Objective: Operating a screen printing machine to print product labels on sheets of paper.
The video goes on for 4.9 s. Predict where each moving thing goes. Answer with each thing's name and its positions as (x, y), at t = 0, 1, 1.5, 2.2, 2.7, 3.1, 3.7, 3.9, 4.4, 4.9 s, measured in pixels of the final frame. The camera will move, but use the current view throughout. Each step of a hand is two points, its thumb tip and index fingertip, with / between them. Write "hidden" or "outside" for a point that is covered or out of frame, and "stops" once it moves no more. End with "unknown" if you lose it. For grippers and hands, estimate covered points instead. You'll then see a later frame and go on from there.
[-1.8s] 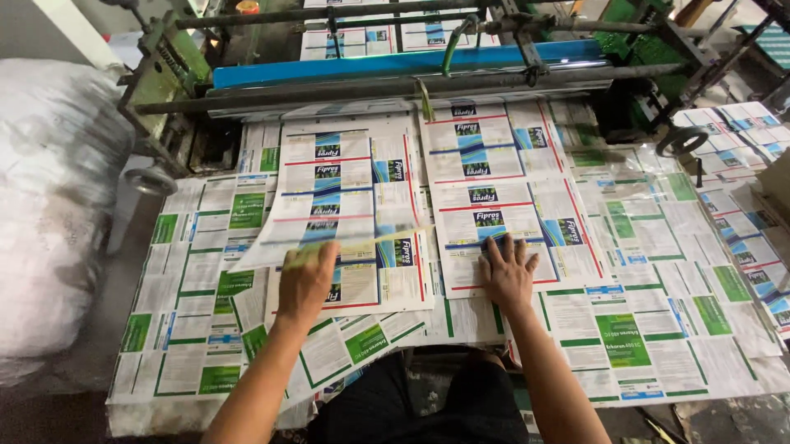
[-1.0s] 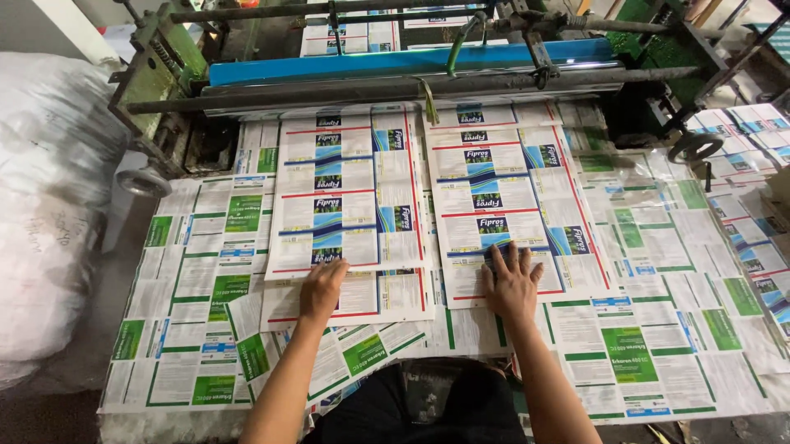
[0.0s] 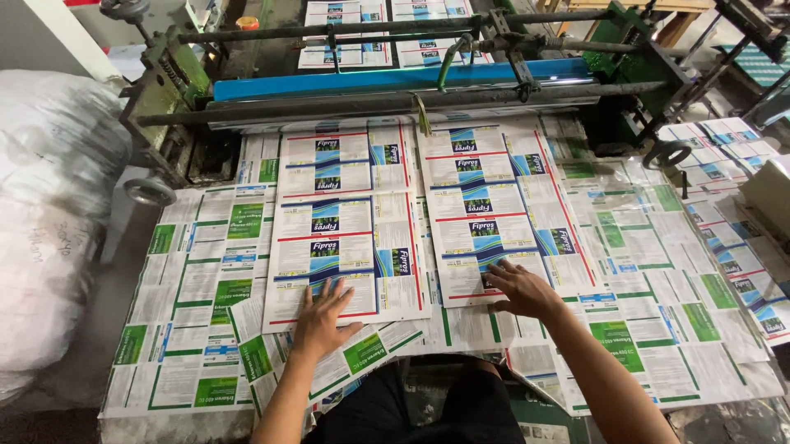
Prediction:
printed Fipros label sheet: (496, 212) (508, 222) (504, 213) (502, 204) (503, 170) (490, 145) stops
printed Fipros label sheet: (346, 257) (346, 257) (346, 257) (346, 257) (346, 257) (387, 204) (359, 208) (357, 199) (358, 175) (347, 148)
left hand: (364, 324)/(351, 288) (363, 321)/(350, 289) (364, 322)/(352, 290) (354, 315)/(352, 307) (351, 315)/(354, 302) (348, 311)/(352, 299) (341, 309)/(349, 299) (340, 299)/(348, 287) (341, 253)/(348, 244) (367, 325)/(360, 293)
right hand: (490, 311)/(482, 272) (497, 294)/(473, 277) (500, 280)/(492, 277) (499, 290)/(486, 281) (483, 251)/(476, 239) (476, 253)/(488, 233) (474, 256)/(485, 237) (474, 256)/(485, 236) (476, 252)/(487, 232) (479, 299)/(484, 270)

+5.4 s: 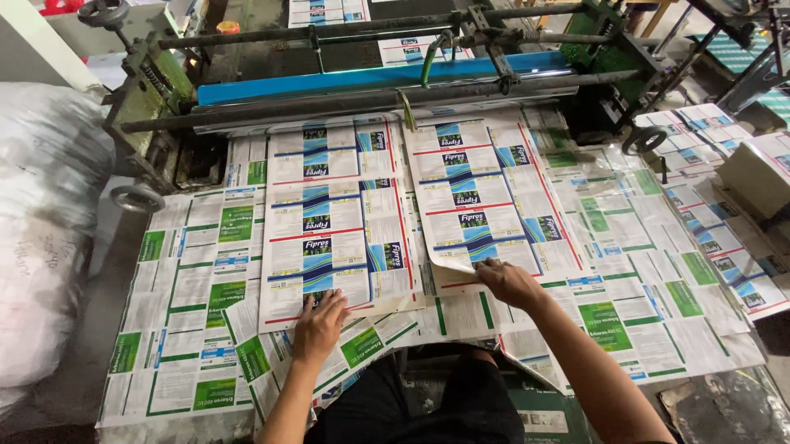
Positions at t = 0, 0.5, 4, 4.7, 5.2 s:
right hand: (480, 276)/(477, 274) (479, 279)/(479, 277) (544, 364)/(545, 341) (520, 373)/(536, 345) (501, 311)/(513, 295)

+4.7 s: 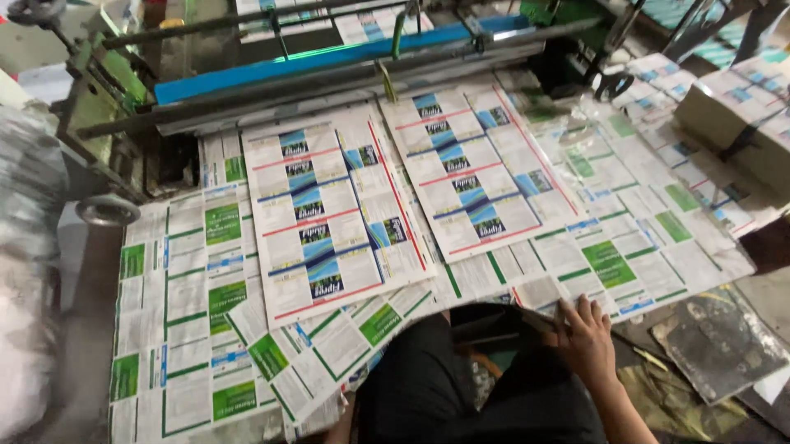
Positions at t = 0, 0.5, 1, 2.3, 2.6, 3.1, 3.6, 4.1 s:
right hand: (552, 330)/(564, 299) (526, 271)/(534, 253) (484, 265)/(492, 240) (484, 255)/(491, 234) (487, 247)/(493, 228) (491, 255)/(497, 242) (493, 253)/(502, 236) (494, 255)/(503, 237)

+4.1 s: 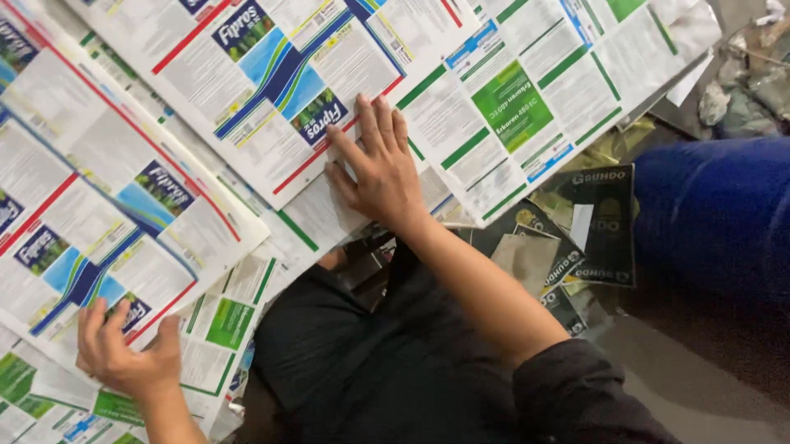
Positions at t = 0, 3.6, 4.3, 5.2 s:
right hand: (330, 165)/(332, 129) (338, 179)/(345, 137) (324, 171)/(332, 131) (321, 172)/(324, 122)

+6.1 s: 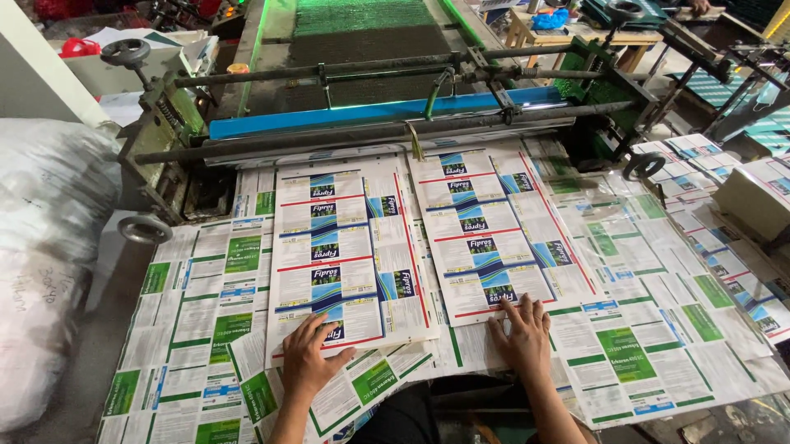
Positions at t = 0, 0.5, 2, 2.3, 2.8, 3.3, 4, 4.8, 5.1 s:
left hand: (355, 350)/(334, 326) (354, 349)/(333, 325) (356, 349)/(328, 321) (357, 350)/(332, 328) (357, 351)/(328, 319) (302, 328)/(273, 314) (305, 337)/(265, 321) (305, 331)/(246, 311) (306, 333)/(251, 308)

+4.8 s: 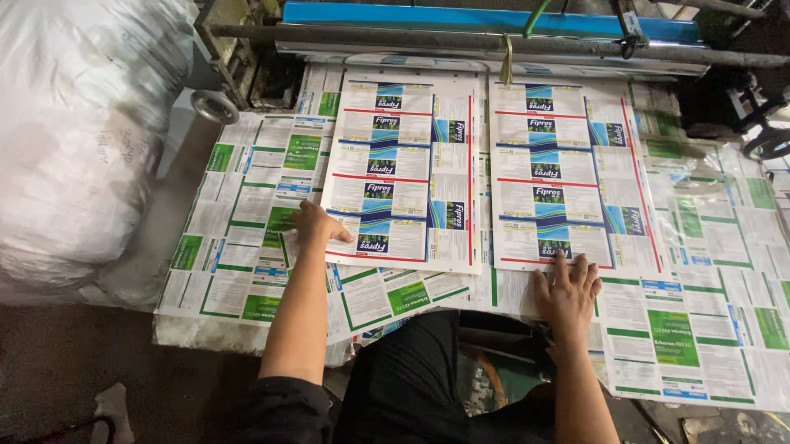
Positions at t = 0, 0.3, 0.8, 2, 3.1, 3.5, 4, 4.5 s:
stack of Fipros label sheets: (401, 170) (404, 170) (405, 168) (361, 256) (303, 300) (352, 187) (361, 205) (347, 296)
left hand: (352, 238)/(300, 207) (352, 240)/(305, 205) (351, 241)/(317, 207) (300, 343)/(296, 318) (212, 361)/(186, 341) (237, 296)/(187, 281) (242, 269)/(210, 252) (247, 322)/(237, 310)
right hand: (537, 273)/(562, 251) (537, 274)/(563, 251) (536, 274)/(538, 266) (395, 335)/(407, 328) (419, 271)/(431, 257) (466, 258)/(484, 242) (493, 257)/(507, 248) (473, 286)/(483, 288)

